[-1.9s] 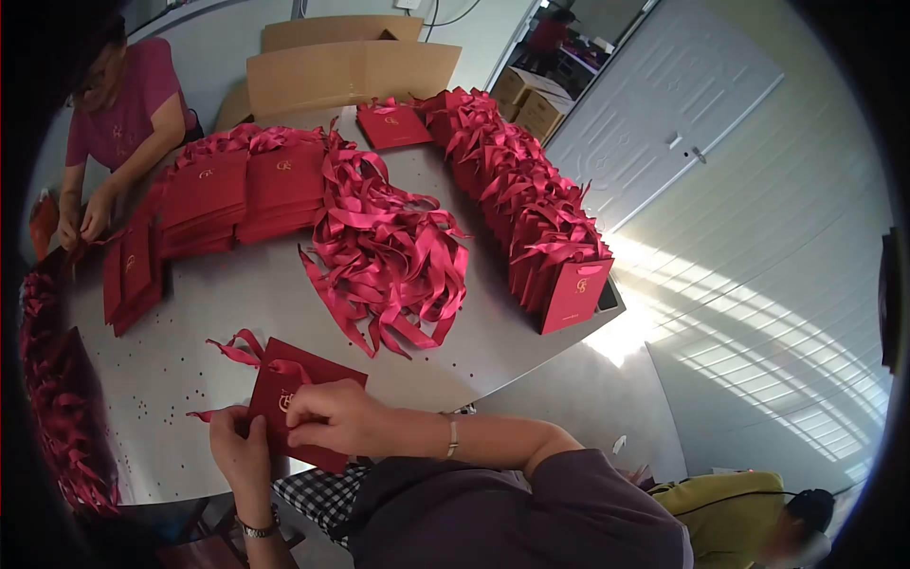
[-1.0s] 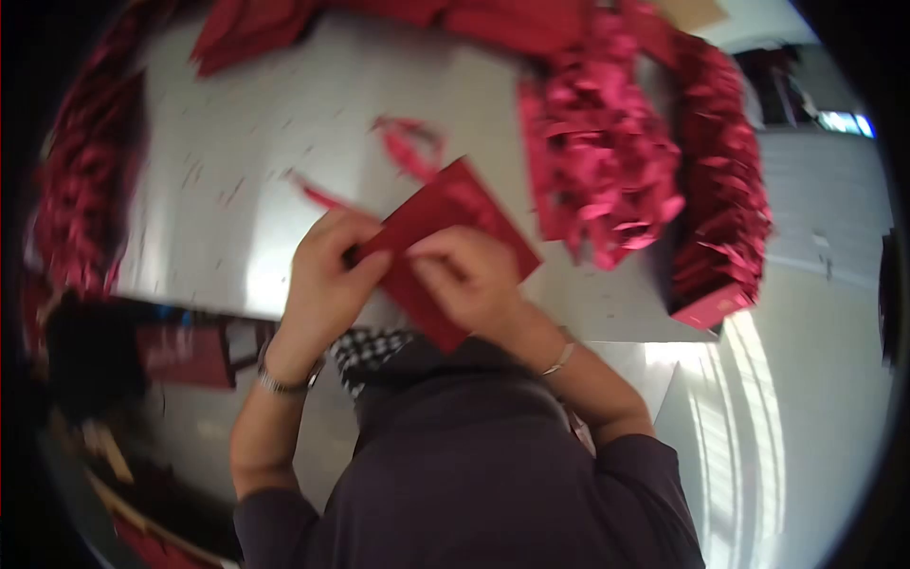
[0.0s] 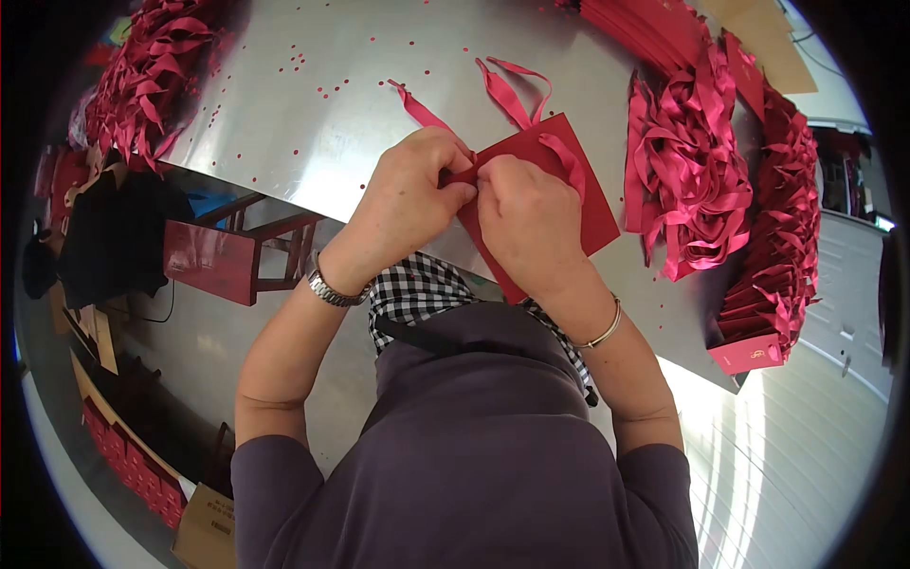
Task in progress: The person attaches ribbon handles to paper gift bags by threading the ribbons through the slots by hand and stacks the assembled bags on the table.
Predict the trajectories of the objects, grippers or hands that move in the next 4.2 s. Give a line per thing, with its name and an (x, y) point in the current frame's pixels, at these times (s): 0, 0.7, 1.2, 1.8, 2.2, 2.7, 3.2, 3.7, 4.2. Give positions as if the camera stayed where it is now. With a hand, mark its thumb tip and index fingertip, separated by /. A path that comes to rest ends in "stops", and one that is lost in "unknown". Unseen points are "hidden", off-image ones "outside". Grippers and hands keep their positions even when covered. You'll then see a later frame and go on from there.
red paper gift bag: (533, 206) (522, 210) (528, 223) (537, 200) (535, 202) (539, 197) (545, 200) (564, 208) (773, 124)
pink satin ribbon: (566, 159) (518, 114) (537, 114) (550, 207) (509, 162) (509, 158) (508, 155) (521, 155) (802, 94)
left hand: (463, 188)/(455, 174) (465, 179)/(462, 172) (483, 167)/(495, 168) (462, 163)/(466, 158) (360, 95)/(358, 93) (492, 102)/(511, 96) (470, 62)/(484, 36) (468, 199)/(455, 187) (586, 206)/(586, 161)
right hand: (486, 181)/(487, 172) (490, 173)/(499, 164) (486, 199)/(515, 177) (512, 274)/(556, 216) (515, 276)/(548, 218) (517, 277)/(542, 226) (519, 277)/(543, 227) (542, 284)/(578, 235) (806, 200)/(806, 186)

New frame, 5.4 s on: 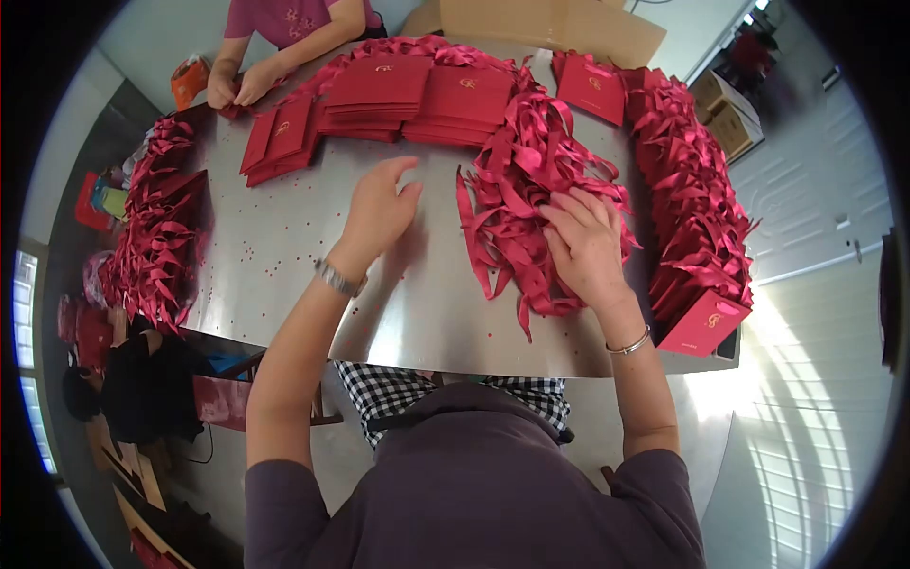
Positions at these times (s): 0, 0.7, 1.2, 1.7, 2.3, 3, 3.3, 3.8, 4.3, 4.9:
stack of flat red paper bags: (459, 107) (459, 97) (472, 91) (478, 62) (378, 252) (346, 225) (337, 230) stops
red paper gift bag: hidden hidden hidden hidden (372, 238) (355, 238) (370, 269) (388, 283) (396, 299) (403, 309)
pink satin ribbon: hidden hidden hidden hidden hidden (469, 253) (451, 265) (442, 243) (437, 259) (436, 231)
left hand: (412, 185)/(409, 165) (412, 130)/(410, 128) (443, 130)/(437, 119) (452, 198)/(434, 146) (352, 271)/(321, 238) (372, 317)/(370, 284) (371, 306)/(358, 272) (378, 244)/(368, 224) (385, 257)/(382, 240) (394, 265)/(393, 247)
right hand: (550, 232)/(548, 210) (461, 153)/(441, 96) (487, 137)/(471, 85) (501, 101)/(502, 60) (434, 317)/(397, 279) (464, 238)/(461, 220) (437, 261)/(431, 255) (429, 260)/(428, 254) (411, 259)/(416, 252) (408, 261)/(416, 258)

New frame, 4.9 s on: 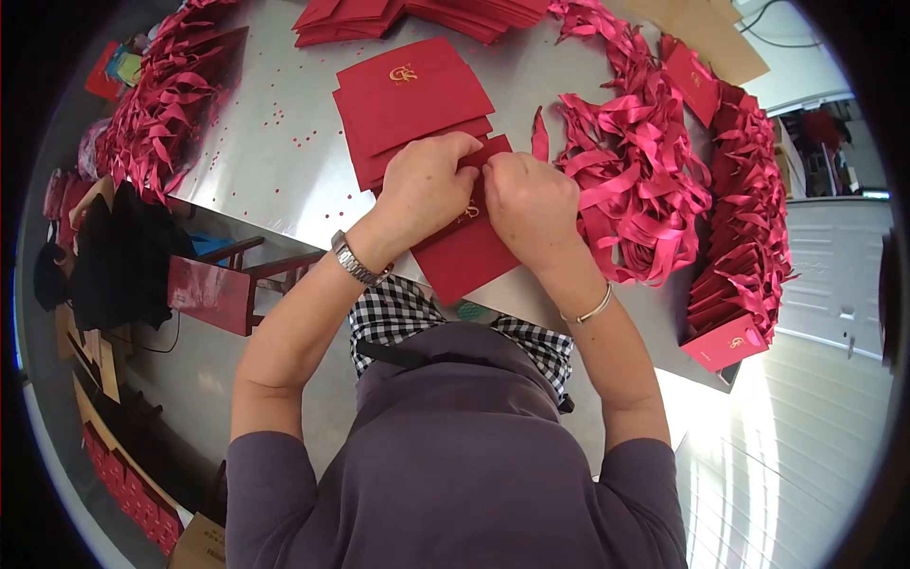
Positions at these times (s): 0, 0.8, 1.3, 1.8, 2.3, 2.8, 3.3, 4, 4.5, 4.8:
red paper gift bag: (466, 222) (463, 248) (485, 254) (485, 260) (484, 261) (498, 270) (520, 266) (512, 247) (505, 247) (504, 246)
pink satin ribbon: (537, 148) (534, 156) (519, 206) (517, 213) (476, 187) (527, 192) (508, 192) (570, 220) (591, 228) (549, 210)
left hand: (472, 169)/(473, 148) (473, 188)/(478, 175) (480, 184)/(492, 182) (485, 181)/(486, 178) (401, 162)/(396, 145) (447, 241)/(437, 234) (458, 249)/(459, 240) (445, 214)/(444, 211) (453, 211)/(451, 205) (449, 221)/(458, 206)
right hand: (493, 169)/(502, 169) (486, 188)/(496, 190) (491, 212)/(511, 186) (495, 225)/(519, 186) (505, 220)/(512, 186) (512, 221)/(518, 193) (526, 215)/(533, 185) (608, 269)/(618, 238) (671, 371)/(674, 294) (525, 253)/(523, 244)

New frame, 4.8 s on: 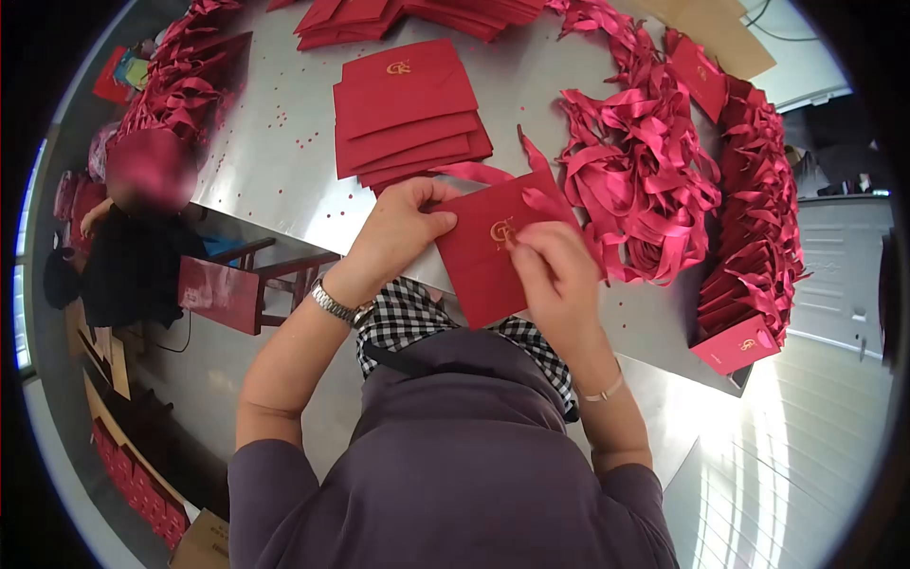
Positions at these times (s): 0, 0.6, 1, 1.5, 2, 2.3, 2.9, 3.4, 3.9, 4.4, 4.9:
red paper gift bag: (505, 245) (497, 248) (497, 249) (492, 251) (510, 242) (520, 239) (544, 263) (549, 259) (524, 241) (517, 248) (505, 244)
pink satin ribbon: (547, 206) (534, 203) (533, 201) (523, 202) (530, 196) (538, 203) (560, 230) (563, 228) (527, 235) (508, 226) (485, 231)
left hand: (449, 219)/(458, 204) (449, 224)/(449, 210) (439, 228)/(452, 212) (445, 225)/(452, 207) (449, 217)/(451, 205) (457, 218)/(461, 210) (479, 229)/(484, 227) (473, 234)/(471, 230) (441, 212)/(444, 210) (408, 222)/(411, 217) (372, 194)/(376, 189)
right hand: (524, 251)/(521, 242) (474, 234)/(482, 228) (471, 229)/(476, 223) (466, 225)/(474, 224) (472, 222)/(480, 224) (473, 228)/(481, 235) (484, 247)/(501, 235) (490, 266)/(501, 244) (506, 301)/(560, 246) (503, 261)/(522, 260) (494, 249)/(492, 256)

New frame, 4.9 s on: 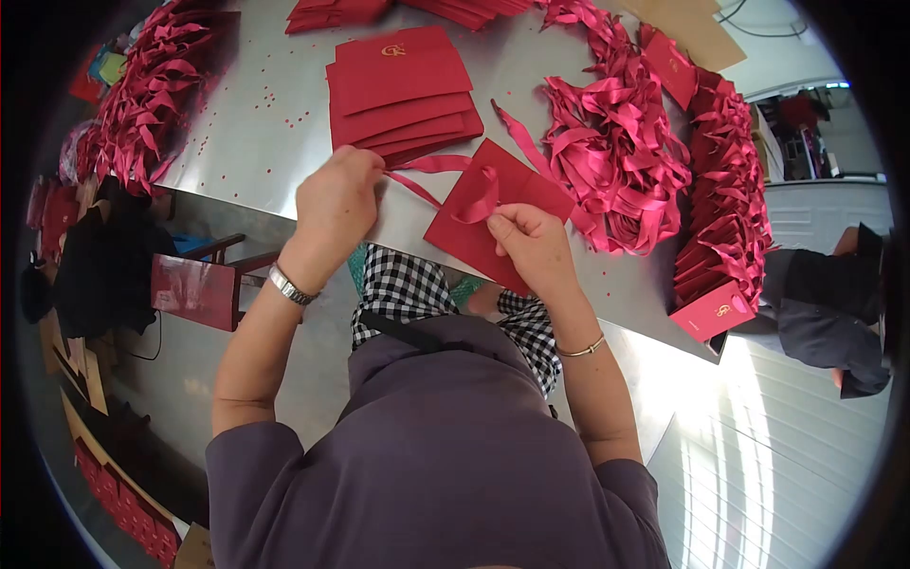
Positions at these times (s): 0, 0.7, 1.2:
left hand: (370, 169)/(373, 164) (443, 177)/(454, 161) (439, 175)/(440, 176)
right hand: (489, 220)/(486, 228) (501, 241)/(497, 237) (509, 240)/(508, 234)

